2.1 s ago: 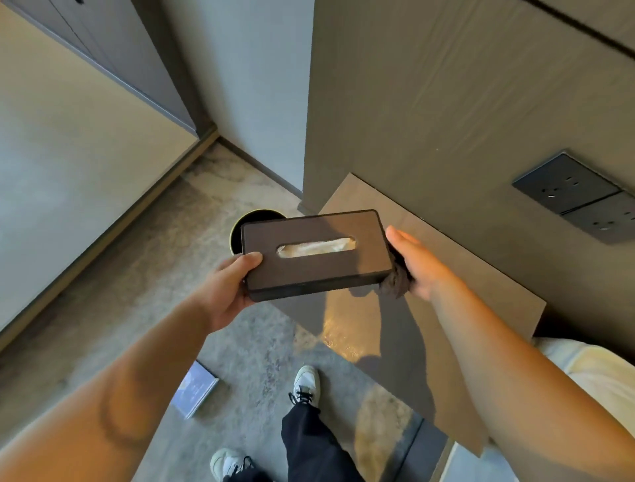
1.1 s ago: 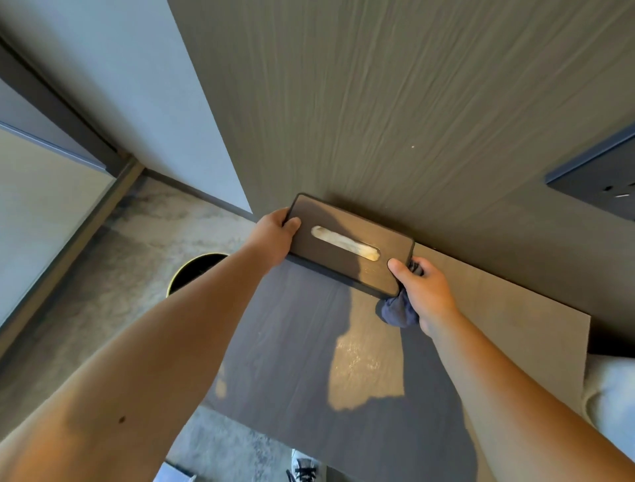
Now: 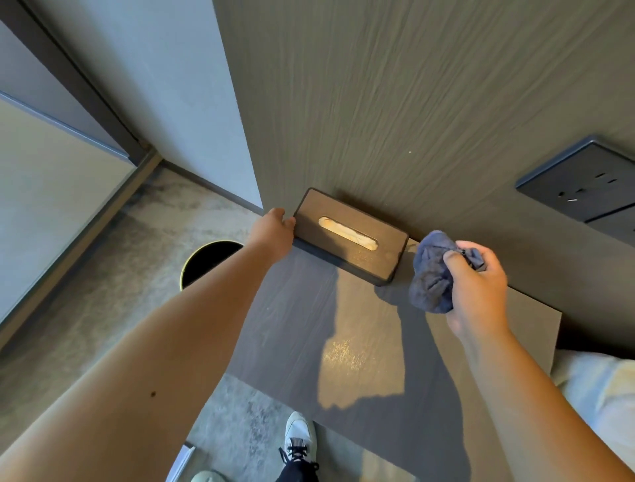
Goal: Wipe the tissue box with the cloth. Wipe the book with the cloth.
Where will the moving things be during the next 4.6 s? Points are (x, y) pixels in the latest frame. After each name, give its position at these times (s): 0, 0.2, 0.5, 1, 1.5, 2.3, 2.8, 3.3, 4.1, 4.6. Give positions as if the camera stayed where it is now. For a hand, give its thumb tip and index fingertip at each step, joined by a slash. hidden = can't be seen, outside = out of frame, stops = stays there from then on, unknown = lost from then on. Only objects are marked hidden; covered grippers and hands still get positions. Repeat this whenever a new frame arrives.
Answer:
dark gray cloth: (437, 271) (372, 301) (220, 400) outside (176, 459) (141, 432) (121, 459) (141, 395) (136, 458) (160, 399)
blue book-like acrylic sign: (181, 463) (181, 463) (181, 463) (181, 463) (181, 463) (175, 430) (177, 428) stops
left hand: (288, 217)/(281, 214) (277, 246)/(273, 233) (189, 366)/(212, 363) outside outside (161, 469)/(161, 465) (164, 463)/(163, 461) stops
right hand: (448, 255)/(453, 243) (370, 281)/(368, 272) (216, 383)/(211, 375) outside (163, 461)/(160, 452) (129, 432)/(125, 426) (128, 458)/(124, 455) (145, 396)/(142, 394) (156, 451)/(145, 454) (169, 402)/(164, 399)

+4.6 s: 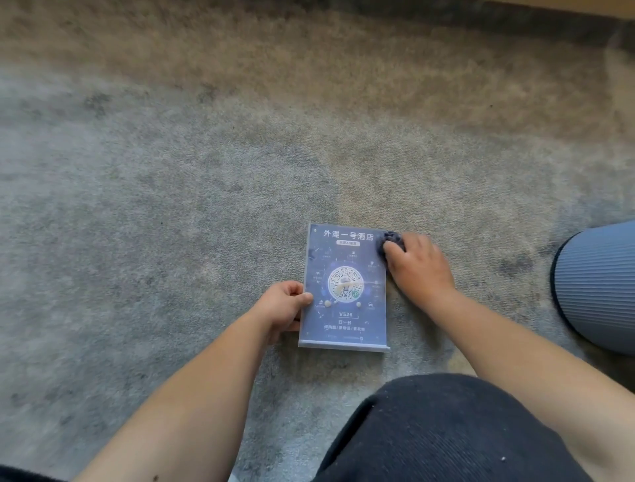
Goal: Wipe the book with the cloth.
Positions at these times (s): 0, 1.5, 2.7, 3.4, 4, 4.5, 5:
dark gray cloth: (391, 244) (328, 291) (387, 331) (308, 339) (331, 342) (447, 324) (406, 315)
right hand: (392, 259)/(394, 251) (332, 310)/(332, 299) (390, 335)/(392, 327) (302, 372)/(306, 351) (336, 354)/(333, 348) (445, 333)/(448, 319) (386, 294)/(395, 294)

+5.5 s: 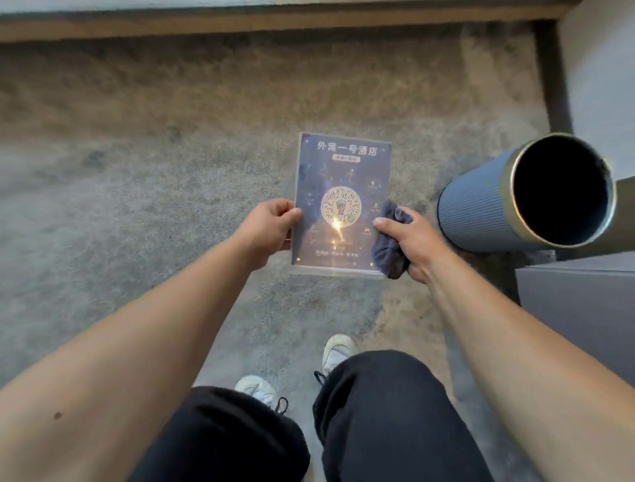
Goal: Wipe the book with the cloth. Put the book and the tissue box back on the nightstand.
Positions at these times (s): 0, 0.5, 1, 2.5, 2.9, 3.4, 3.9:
dark gray cloth: (391, 241) outside hidden outside outside outside outside
blue book-like acrylic sign: (341, 207) outside hidden outside outside stops
left hand: (299, 211)/(308, 220) outside unknown
right hand: (372, 224)/(373, 219) outside outside outside outside outside outside

